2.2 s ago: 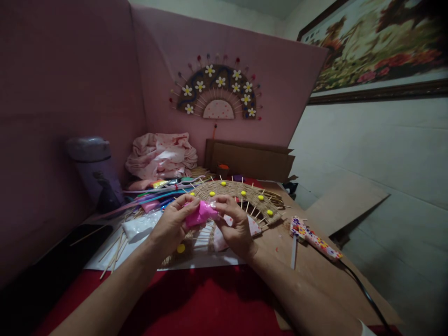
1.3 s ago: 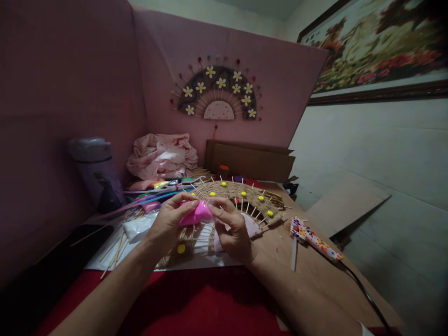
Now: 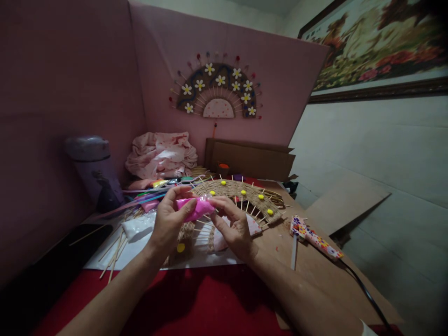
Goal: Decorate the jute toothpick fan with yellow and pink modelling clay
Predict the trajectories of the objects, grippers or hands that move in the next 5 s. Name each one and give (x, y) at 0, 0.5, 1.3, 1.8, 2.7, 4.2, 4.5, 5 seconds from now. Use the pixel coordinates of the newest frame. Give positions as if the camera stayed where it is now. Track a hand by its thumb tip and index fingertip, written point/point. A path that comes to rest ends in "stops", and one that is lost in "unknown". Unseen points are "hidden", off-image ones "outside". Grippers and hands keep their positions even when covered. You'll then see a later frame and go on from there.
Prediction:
pink modelling clay packet: (197, 207) (199, 204) (196, 205) (195, 209) (195, 207) (202, 210) (202, 211) (199, 217)
left hand: (200, 199)/(192, 191) (203, 205)/(196, 196) (201, 205)/(191, 196) (197, 207)/(193, 202) (195, 204)/(189, 200) (208, 213)/(194, 213) (208, 210)/(202, 205) (202, 208)/(206, 210)
right hand: (212, 214)/(205, 204) (216, 209)/(215, 198) (216, 215)/(209, 204) (210, 218)/(200, 207) (209, 213)/(211, 211) (207, 218)/(208, 206) (212, 213)/(208, 205) (215, 215)/(206, 209)

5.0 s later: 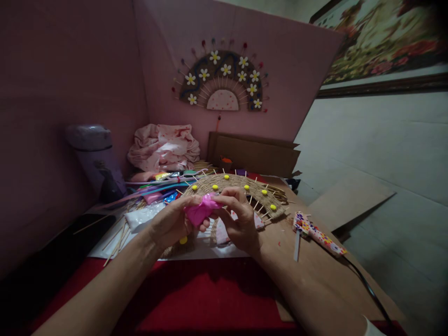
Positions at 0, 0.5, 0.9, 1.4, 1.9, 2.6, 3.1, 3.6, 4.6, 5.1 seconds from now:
left hand: (205, 200)/(209, 203) (210, 203)/(204, 201) (208, 203)/(201, 200) (204, 205)/(199, 200) (206, 206)/(201, 202) stops
right hand: (218, 208)/(209, 201) (216, 210)/(211, 199) (214, 212)/(208, 200) (211, 212)/(208, 201) (212, 206)/(209, 203) (208, 211)/(207, 205) (210, 211)/(206, 205) (210, 213)/(209, 210) (214, 206)/(209, 210) (215, 206)/(210, 210)

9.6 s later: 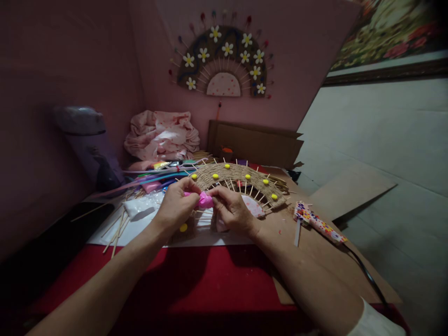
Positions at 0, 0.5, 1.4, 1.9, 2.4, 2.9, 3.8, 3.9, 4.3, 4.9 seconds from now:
pink modelling clay packet: (202, 200) (203, 200) (205, 186) (207, 189) (202, 193) (209, 191) (208, 191) (210, 191) (212, 190) (213, 192)
left hand: (197, 197)/(199, 196) (196, 198)/(200, 196) (210, 186)/(203, 182) (209, 192)/(202, 191) (206, 192)/(197, 190) (213, 199)/(208, 192) (208, 199)/(206, 199) (211, 199)/(210, 198) (209, 195)/(210, 201) (215, 198)/(214, 198)
right hand: (212, 199)/(207, 202) (212, 200)/(207, 202) (216, 189)/(213, 186) (216, 193)/(212, 185) (214, 194)/(209, 189) (222, 185)/(215, 185) (213, 195)/(211, 190) (216, 191)/(213, 190) (220, 190)/(214, 189) (224, 183)/(219, 190)

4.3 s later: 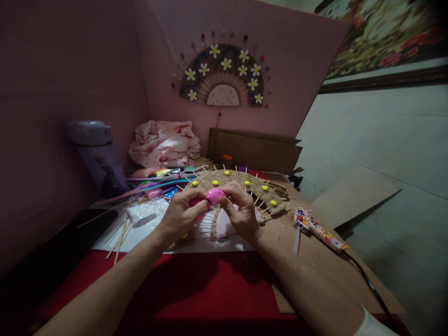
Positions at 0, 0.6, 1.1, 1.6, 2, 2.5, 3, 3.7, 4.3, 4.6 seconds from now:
right hand: (219, 197)/(213, 196) (223, 191)/(218, 197) (222, 190)/(218, 200) (220, 190)/(219, 198) (226, 184)/(220, 198) (215, 193)/(212, 197) (224, 189)/(222, 207) (221, 189)/(219, 196) (212, 203)/(215, 196) (210, 202)/(212, 197)

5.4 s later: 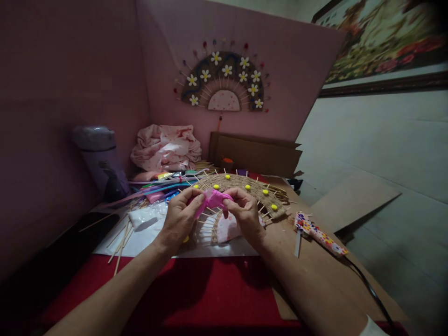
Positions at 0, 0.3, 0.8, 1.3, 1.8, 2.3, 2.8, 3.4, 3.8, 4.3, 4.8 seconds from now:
pink modelling clay packet: (214, 199) (212, 196) (219, 202) (219, 197) (217, 203) (218, 204) (216, 203) (208, 211) (209, 211) stops
left hand: (207, 195)/(207, 201) (203, 194)/(204, 198) (205, 200)/(208, 207) (204, 196)/(207, 200) (205, 199)/(207, 204) (207, 200)/(208, 206) (205, 200)/(205, 206) (206, 205)/(202, 206) (206, 208)/(203, 209) (210, 211)/(205, 214) (209, 210)/(203, 212)
right hand: (222, 200)/(224, 200) (222, 199)/(223, 189) (212, 206)/(215, 199) (223, 193)/(226, 192) (214, 209)/(209, 204) (215, 207)/(221, 205) (219, 201)/(217, 202) (215, 212)/(209, 208) stops

